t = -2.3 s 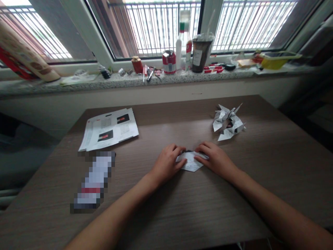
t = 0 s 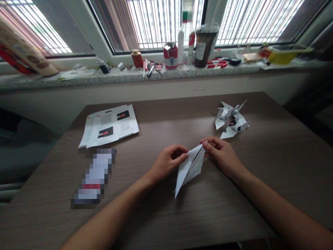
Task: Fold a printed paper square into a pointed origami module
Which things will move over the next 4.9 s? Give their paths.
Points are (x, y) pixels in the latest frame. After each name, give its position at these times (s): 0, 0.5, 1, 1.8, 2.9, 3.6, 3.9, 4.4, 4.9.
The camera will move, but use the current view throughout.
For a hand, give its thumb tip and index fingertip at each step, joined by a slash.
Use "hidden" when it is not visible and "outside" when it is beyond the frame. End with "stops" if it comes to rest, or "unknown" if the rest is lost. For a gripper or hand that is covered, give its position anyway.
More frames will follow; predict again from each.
folded printed paper origami piece: (190, 166) (189, 158) (189, 164) (191, 170) (196, 161) (193, 166) (192, 169) stops
left hand: (189, 155)/(190, 155) (186, 152)/(185, 148) (189, 157)/(188, 154) (188, 159)/(188, 160) (182, 152)/(181, 155) (185, 158)/(183, 161) (188, 159)/(187, 162) stops
right hand: (203, 145)/(201, 143) (206, 143)/(204, 141) (198, 156)/(196, 158) (191, 162)/(196, 165) (200, 153)/(201, 158) (196, 156)/(197, 163) (192, 159)/(195, 165) stops

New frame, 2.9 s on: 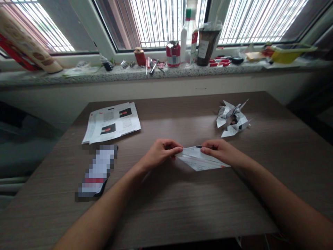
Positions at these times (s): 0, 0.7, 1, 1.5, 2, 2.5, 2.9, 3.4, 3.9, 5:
folded printed paper origami piece: (197, 158) (194, 163) (193, 166) (192, 166) (190, 166) (188, 166) (188, 163) (188, 166) (189, 168) (186, 171)
left hand: (183, 149)/(182, 152) (187, 155)/(184, 158) (189, 156)/(188, 159) (188, 157)/(186, 159) (189, 155)/(188, 158) (190, 153)/(189, 157) (189, 151)/(187, 155) (192, 150)/(189, 155) (193, 152)/(190, 157) (193, 150)/(191, 153)
right hand: (201, 150)/(202, 155) (197, 153)/(197, 160) (193, 156)/(196, 162) (195, 156)/(197, 162) (195, 156)/(195, 160) (197, 150)/(196, 153) (200, 143)/(199, 141) (196, 147)/(196, 141) (196, 146)/(198, 153) (196, 146)/(193, 149)

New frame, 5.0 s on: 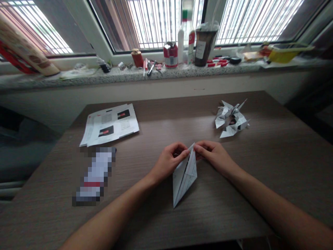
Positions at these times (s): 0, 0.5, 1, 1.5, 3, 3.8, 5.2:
folded printed paper origami piece: (185, 173) (188, 181) (187, 182) (192, 174) (192, 159) (191, 162) (187, 156)
left hand: (191, 152)/(189, 155) (190, 151)/(190, 153) (192, 151)/(189, 154) (192, 154)/(191, 157) (190, 161)/(193, 154) (184, 174)/(194, 162) (187, 175)/(191, 155)
right hand: (194, 147)/(192, 151) (192, 151)/(191, 155) (191, 152)/(190, 155) (197, 144)/(198, 150) (199, 142)/(201, 146) (198, 163)/(189, 148) (189, 155)/(182, 140)

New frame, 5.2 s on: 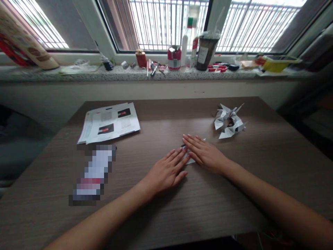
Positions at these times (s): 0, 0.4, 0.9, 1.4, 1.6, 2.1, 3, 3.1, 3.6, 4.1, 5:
folded printed paper origami piece: (188, 156) (187, 156) (183, 157) (184, 158) (182, 158) (183, 157) (189, 155) (189, 155) (185, 155) (186, 155) (185, 149)
left hand: (188, 174)/(191, 155) (186, 178)/(191, 156) (179, 186)/(182, 161) (180, 182)/(182, 162) (180, 184)/(182, 161) (180, 184)/(184, 162) (189, 176)/(191, 156) (189, 176)/(191, 156) (173, 188)/(177, 165) (173, 185)/(178, 165) (182, 165)/(185, 151)
right hand: (190, 155)/(183, 139) (189, 157)/(182, 143) (188, 160)/(180, 146) (188, 159)/(178, 147) (186, 166)/(177, 150) (188, 163)/(181, 145) (193, 155)/(187, 140) (194, 154)/(188, 139) (194, 154)/(188, 139) (194, 155)/(189, 138) (195, 157)/(186, 151)

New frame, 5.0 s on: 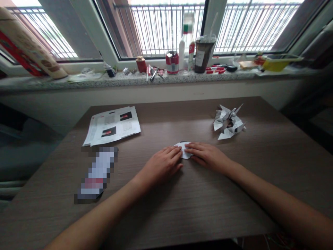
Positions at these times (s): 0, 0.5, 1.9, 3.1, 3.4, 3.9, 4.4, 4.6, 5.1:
left hand: (181, 166)/(184, 152) (180, 163)/(185, 154) (183, 160)/(184, 157) (182, 157)/(182, 157) (182, 156)/(182, 155) (183, 159)/(185, 158) (183, 158)/(183, 159) (184, 159)/(182, 160) (183, 157)/(181, 158)
right hand: (193, 158)/(184, 152) (192, 158)/(186, 154) (190, 160)/(187, 159) (188, 156)/(189, 156) stops

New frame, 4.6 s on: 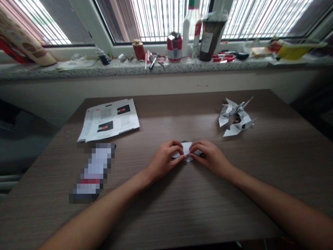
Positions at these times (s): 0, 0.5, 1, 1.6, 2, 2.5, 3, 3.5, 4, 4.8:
left hand: (186, 157)/(184, 157) (185, 154)/(183, 156) (185, 152)/(184, 152) (180, 163)/(187, 156) (180, 162)/(187, 156) (181, 164)/(186, 157) (180, 164)/(186, 155) (176, 171)/(186, 155) (169, 168)/(176, 160) (182, 176)/(190, 160)
right hand: (191, 155)/(191, 155) (191, 153)/(191, 153) (192, 156)/(189, 155) (194, 158)/(189, 154) (196, 159)/(188, 154) (196, 159)/(188, 155) (197, 164)/(187, 155) (198, 161)/(187, 155) (198, 161)/(187, 156) (197, 157)/(187, 148)

